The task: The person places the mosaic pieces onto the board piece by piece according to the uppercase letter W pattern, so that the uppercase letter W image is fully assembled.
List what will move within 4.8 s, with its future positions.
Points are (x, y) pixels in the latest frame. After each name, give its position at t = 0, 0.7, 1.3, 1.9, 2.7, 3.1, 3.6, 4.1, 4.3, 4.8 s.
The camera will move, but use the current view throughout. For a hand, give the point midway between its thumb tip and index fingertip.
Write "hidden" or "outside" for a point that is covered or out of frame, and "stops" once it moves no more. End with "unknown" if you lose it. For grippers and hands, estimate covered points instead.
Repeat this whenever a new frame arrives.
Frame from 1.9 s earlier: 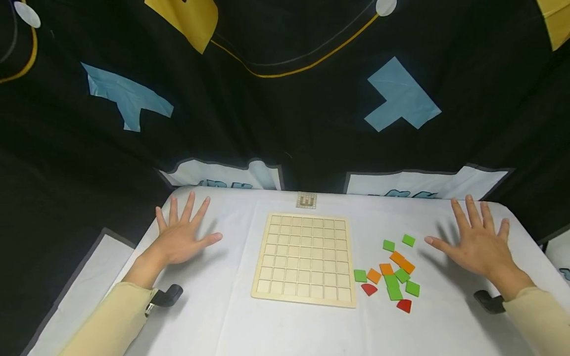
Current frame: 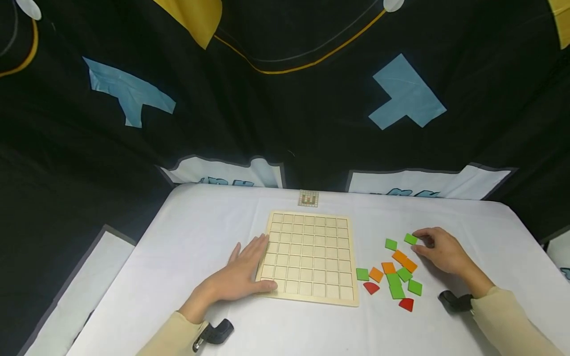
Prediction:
green square tile: (411, 239) (412, 238) (406, 229) (390, 228) (363, 234) (347, 238) (337, 238) (334, 241) stops
right hand: (406, 241) (408, 239) (401, 232) (384, 230) (358, 235) (343, 239) (333, 238) (328, 240) stops

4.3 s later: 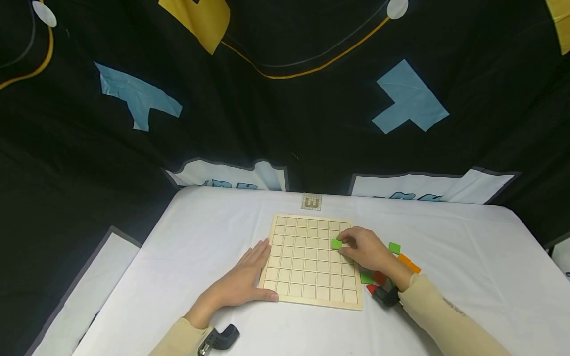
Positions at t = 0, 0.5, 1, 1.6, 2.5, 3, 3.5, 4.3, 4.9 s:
right hand: (331, 243) (330, 243) (329, 244) (359, 235) (401, 255) (403, 263) (405, 263) (410, 265) (411, 260)

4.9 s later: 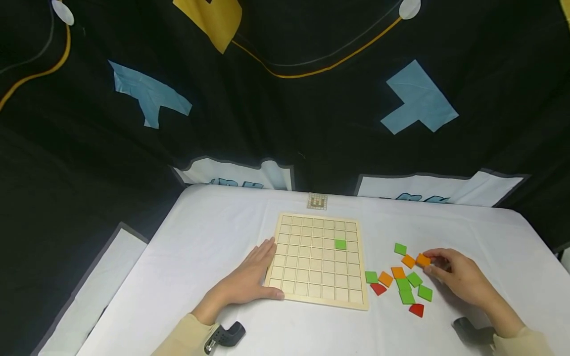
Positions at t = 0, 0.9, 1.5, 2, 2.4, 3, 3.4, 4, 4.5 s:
orange square tile: (423, 261) (405, 252) (384, 252) (365, 254) (354, 255) (343, 256) stops
right hand: (417, 262) (397, 252) (376, 253) (358, 255) (348, 254) (336, 254) stops

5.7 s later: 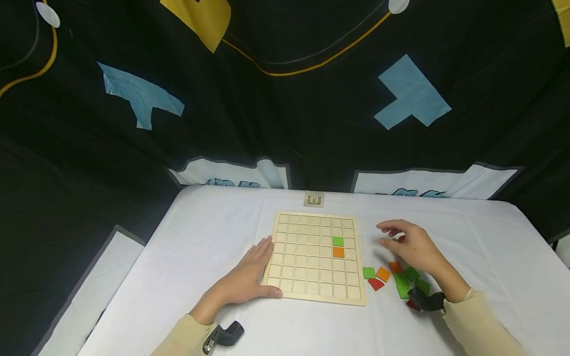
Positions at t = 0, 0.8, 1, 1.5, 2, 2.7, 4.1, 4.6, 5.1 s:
green square tile: (397, 244) (397, 244) (397, 244) (397, 243) (397, 242) (395, 240) (369, 245) (360, 252) (351, 258)
right hand: (370, 233) (387, 237) (387, 239) (388, 242) (389, 244) (386, 241) (361, 247) (351, 253) (342, 258)

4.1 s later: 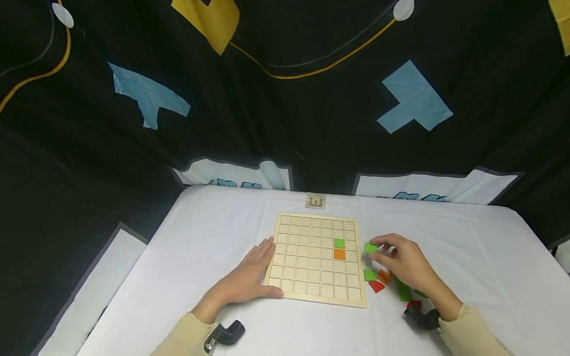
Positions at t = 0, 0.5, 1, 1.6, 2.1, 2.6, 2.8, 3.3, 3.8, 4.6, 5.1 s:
green square tile: (371, 247) (361, 254) (352, 259) (345, 264) (342, 265) stops
right hand: (362, 249) (352, 254) (343, 260) (337, 264) (334, 264) (333, 265) (332, 265) (333, 265) (353, 261) (393, 283) (402, 303)

